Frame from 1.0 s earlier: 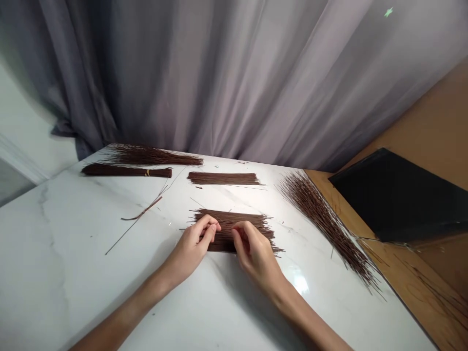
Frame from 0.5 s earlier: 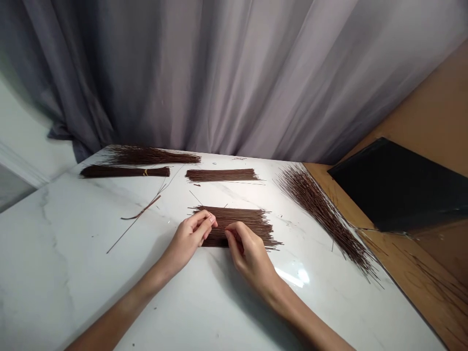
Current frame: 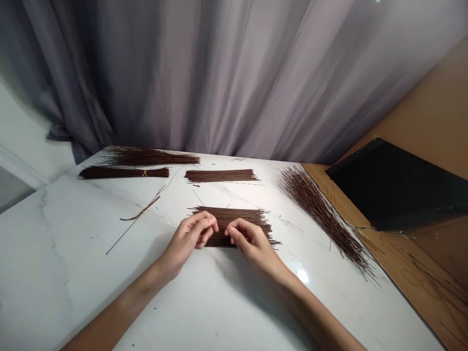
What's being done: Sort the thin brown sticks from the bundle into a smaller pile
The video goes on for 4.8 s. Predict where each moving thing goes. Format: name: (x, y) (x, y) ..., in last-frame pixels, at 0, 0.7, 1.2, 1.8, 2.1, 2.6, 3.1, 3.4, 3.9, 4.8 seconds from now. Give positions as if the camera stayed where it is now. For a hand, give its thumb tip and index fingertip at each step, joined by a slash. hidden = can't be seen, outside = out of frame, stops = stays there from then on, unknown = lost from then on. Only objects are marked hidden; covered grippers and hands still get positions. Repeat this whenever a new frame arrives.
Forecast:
thin brown stick: (222, 233) (226, 249) (215, 251) (222, 236) (220, 239) (218, 239) (222, 238) (221, 230) (210, 231) (331, 205)
left hand: (216, 221)/(215, 236) (230, 245)/(222, 260) (228, 246)/(220, 260) (226, 228)/(223, 237) (226, 232)/(222, 243) (224, 234)/(220, 244) (229, 237)/(223, 246) (227, 229)/(223, 239) (218, 218)/(216, 223) (211, 233)/(218, 236)
right hand: (230, 225)/(228, 236) (239, 228)/(235, 234) (240, 232)/(237, 239) (245, 233)/(242, 238) (249, 228)/(246, 235) (249, 229)/(242, 232) (241, 224)/(230, 218) (250, 218)/(238, 218) (261, 216)/(253, 205) (329, 203)/(323, 207)

